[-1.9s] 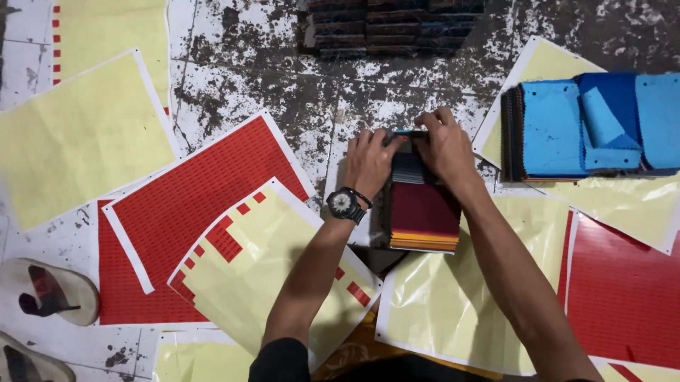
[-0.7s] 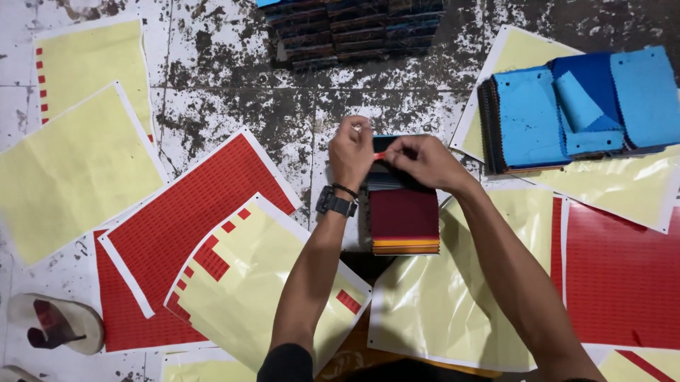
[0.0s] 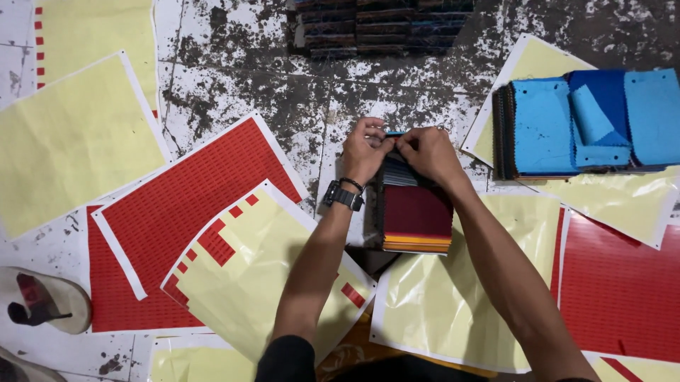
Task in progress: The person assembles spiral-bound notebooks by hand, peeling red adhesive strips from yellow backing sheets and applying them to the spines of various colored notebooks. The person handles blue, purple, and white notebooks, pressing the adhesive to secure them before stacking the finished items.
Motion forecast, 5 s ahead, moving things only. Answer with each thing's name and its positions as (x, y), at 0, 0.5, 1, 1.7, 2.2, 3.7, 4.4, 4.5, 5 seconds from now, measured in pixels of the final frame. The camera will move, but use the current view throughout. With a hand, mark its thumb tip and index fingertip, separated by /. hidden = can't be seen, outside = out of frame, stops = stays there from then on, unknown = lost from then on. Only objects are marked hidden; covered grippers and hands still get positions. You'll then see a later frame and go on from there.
left hand: (391, 143)/(382, 125) (389, 143)/(381, 127) (373, 139)/(375, 130) (393, 112)/(407, 111) (375, 116)/(375, 108) (399, 147)/(410, 144) (391, 143)/(396, 162) (394, 143)/(397, 151) (402, 142)/(393, 130)
right hand: (401, 148)/(397, 146) (417, 133)/(422, 139) (421, 138)/(426, 148) (402, 164)/(397, 159) (409, 153)/(404, 153) (421, 177)/(423, 167) (419, 181)/(385, 131) (416, 168)/(386, 128) (411, 147)/(401, 118)

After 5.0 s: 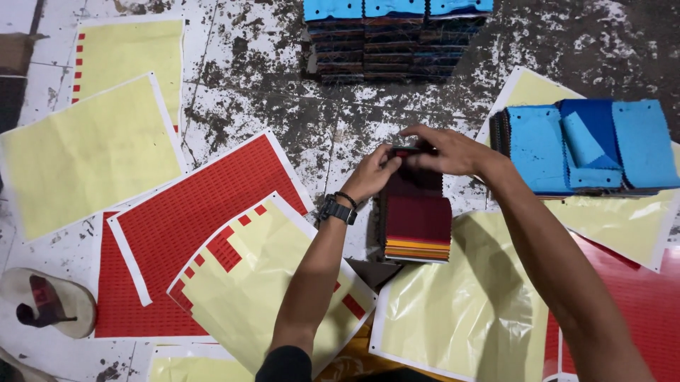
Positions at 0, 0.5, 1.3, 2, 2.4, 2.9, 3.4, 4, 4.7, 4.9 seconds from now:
blue-covered fabric swatch book: (416, 205) (415, 204) (422, 222) (427, 224) (433, 222) (417, 197) (415, 190) (414, 206) (410, 194) (411, 194)
left hand: (403, 158)/(395, 148) (388, 143)/(388, 144) (427, 210)/(442, 201) (430, 235)/(448, 211) (431, 232)/(450, 209) (409, 142)/(423, 144) (410, 155)/(415, 143) (407, 156)/(412, 142) (399, 133)/(409, 133) (410, 148)/(412, 139)
right hand: (411, 162)/(402, 137) (421, 168)/(422, 153) (403, 288)/(399, 274) (426, 270)/(429, 270) (432, 267)/(429, 260) (433, 215)/(432, 175) (407, 237)/(420, 214) (430, 270)/(438, 279) (439, 146)/(411, 145) (420, 143)/(412, 140)

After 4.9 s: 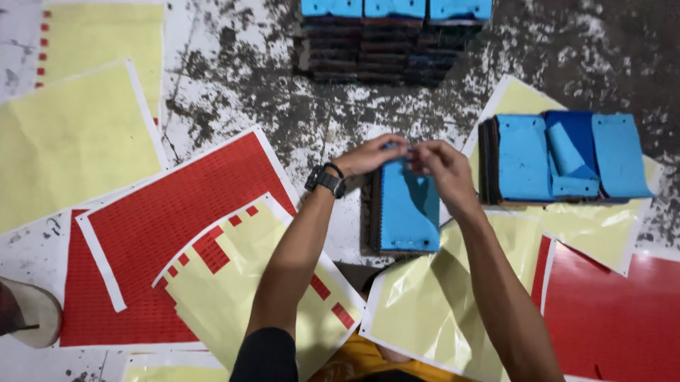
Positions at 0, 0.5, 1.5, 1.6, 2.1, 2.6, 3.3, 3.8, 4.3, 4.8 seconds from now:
blue-covered fabric swatch book: (408, 199) (410, 199) (416, 205) (417, 204) (412, 200) (420, 205) (444, 185) (405, 26) outside outside
small red sticker: (397, 150) (398, 153) hidden hidden hidden hidden (443, 157) outside outside outside
left hand: (409, 154)/(411, 144) (394, 131)/(399, 138) (415, 161)/(417, 127) (416, 162)/(419, 127) (412, 160)/(414, 129) (421, 168)/(419, 129) (422, 247)/(410, 185) (382, 87)/(361, 72) outside outside
right hand: (421, 150)/(412, 146) (397, 159)/(404, 144) (422, 186)/(421, 151) (426, 186)/(427, 160) (449, 178)/(430, 172) (439, 186)/(433, 161) (463, 177)/(472, 144) outside outside outside

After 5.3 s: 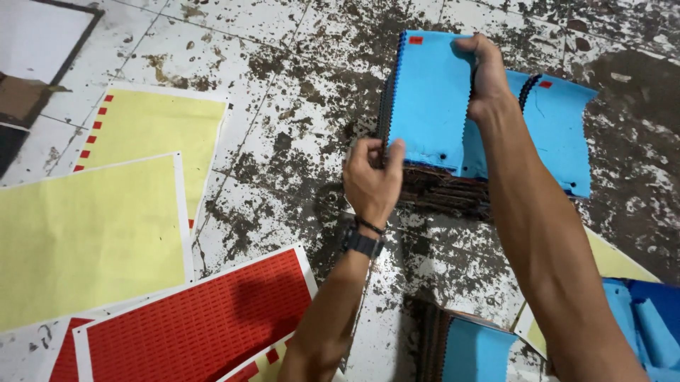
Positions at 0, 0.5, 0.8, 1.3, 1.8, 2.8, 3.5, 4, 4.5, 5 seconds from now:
blue-covered fabric swatch book: (430, 101) (430, 99) (431, 96) (428, 126) (428, 126) (428, 126) (428, 126) (428, 126) hidden hidden
blue-covered fabric swatch book: (475, 352) (475, 352) (475, 352) (475, 352) (475, 352) outside outside outside stops
left hand: (398, 141)/(384, 147) (398, 75)/(393, 55) (402, 81)/(393, 53) (372, 87)/(359, 77) outside/(443, 353) outside outside/(442, 381) outside outside outside
right hand: (460, 44)/(459, 52) (470, 41)/(474, 0) (497, 21)/(460, 8) (578, 124)/(581, 116) outside outside outside outside outside outside

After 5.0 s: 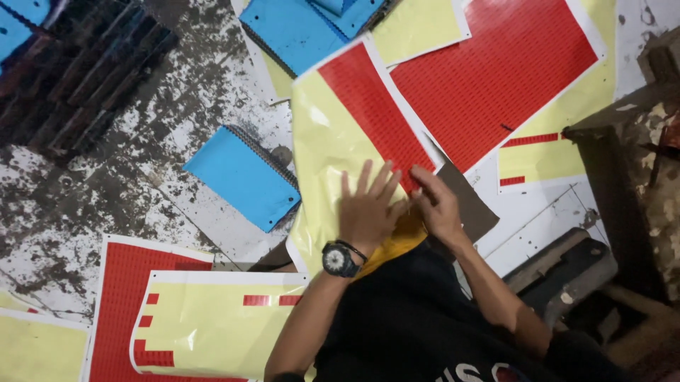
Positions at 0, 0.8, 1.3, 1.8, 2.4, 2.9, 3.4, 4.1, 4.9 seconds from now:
left hand: (404, 201)/(401, 170) (393, 202)/(399, 184) (398, 200)/(395, 188) (402, 192)/(398, 190) (403, 195)/(383, 164) (391, 198)/(370, 165) (389, 201)/(374, 168) (395, 198)/(373, 168) (388, 195)/(367, 170)
right hand: (414, 192)/(413, 171) (406, 199)/(412, 187) (405, 197)/(409, 193) (405, 194)/(414, 179) (405, 201)/(411, 193) (396, 190)/(405, 186) (393, 192)/(402, 185) (409, 195)/(405, 193) (394, 187)/(402, 181)

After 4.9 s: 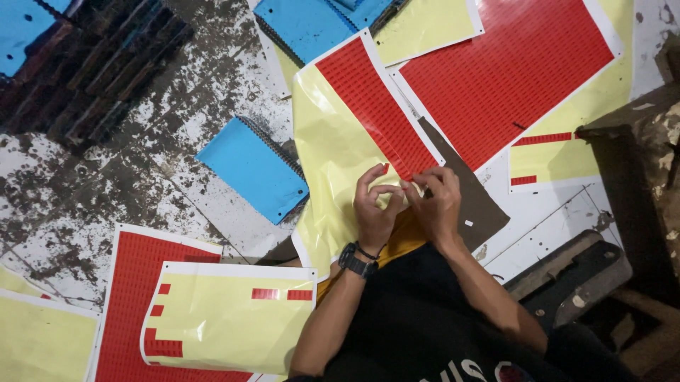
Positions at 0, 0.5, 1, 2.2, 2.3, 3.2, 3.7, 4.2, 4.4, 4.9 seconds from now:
yellow backing sheet with a band of red stickers: (361, 143) (367, 142) (368, 144) (372, 144) (372, 141) (379, 143) (373, 151) (374, 151) (376, 155) (362, 170)
small red sticker: (385, 169) (382, 157) (371, 161) (366, 163) (362, 159) (350, 139) (347, 151) (347, 157) (334, 157) (273, 170)
small red sticker: hidden (400, 173) (393, 182) (383, 181) (378, 177) (374, 150) (369, 166) (369, 172) (359, 167) (288, 176)
small red sticker: hidden (408, 189) (406, 195) (378, 227) (371, 220) (364, 200) (360, 216) (357, 221) (347, 216) (298, 233)
small red sticker: hidden hidden hidden (385, 189) (380, 183) (380, 160) (376, 172) (375, 179) (366, 174) (299, 186)
small red sticker: hidden hidden hidden hidden hidden hidden (364, 228) (361, 233) (351, 228) (304, 244)
left hand: (399, 191)/(378, 165) (415, 197)/(382, 161) (398, 192)/(370, 164) (376, 183)/(358, 163) (370, 176)/(353, 158) (344, 161)/(340, 141) (341, 179)/(338, 154) (341, 185)/(339, 161) (328, 179)/(325, 159) (268, 199)/(272, 178)
right hand: (406, 184)/(414, 178) (409, 205)/(414, 190) (416, 191)/(417, 193) (413, 176)/(421, 169) (412, 174)/(417, 172) (378, 214)/(383, 207) (413, 170)/(415, 161) (411, 168)/(417, 163) (417, 172)/(426, 168) (326, 221)/(331, 200)

